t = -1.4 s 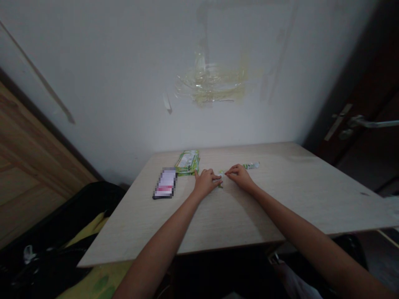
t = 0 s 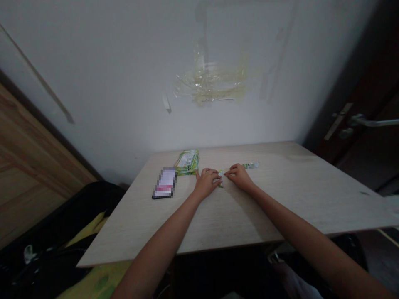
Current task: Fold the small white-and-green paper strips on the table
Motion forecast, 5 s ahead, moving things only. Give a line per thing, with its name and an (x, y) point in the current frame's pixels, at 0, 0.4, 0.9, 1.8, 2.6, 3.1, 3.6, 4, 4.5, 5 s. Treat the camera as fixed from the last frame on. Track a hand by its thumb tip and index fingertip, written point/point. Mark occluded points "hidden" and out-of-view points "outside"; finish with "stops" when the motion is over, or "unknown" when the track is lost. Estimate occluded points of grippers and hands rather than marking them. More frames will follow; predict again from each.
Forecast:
right hand: (227, 175)/(225, 174) (226, 175)/(224, 174) (225, 173)/(224, 172) (224, 175)/(223, 174) (223, 178)/(224, 174) (223, 183)/(223, 175) (224, 187)/(223, 174) (223, 182)/(223, 174) (224, 186)/(222, 175) (225, 181)/(224, 181)

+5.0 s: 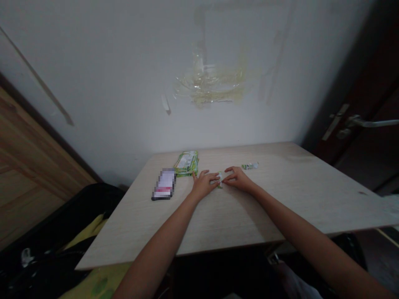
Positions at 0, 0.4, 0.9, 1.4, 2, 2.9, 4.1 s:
right hand: (225, 182)/(224, 182) (224, 177)/(223, 177) (224, 173)/(222, 172) (225, 174)/(223, 171) (223, 177)/(223, 173) (223, 187)/(222, 174) (223, 182)/(222, 175)

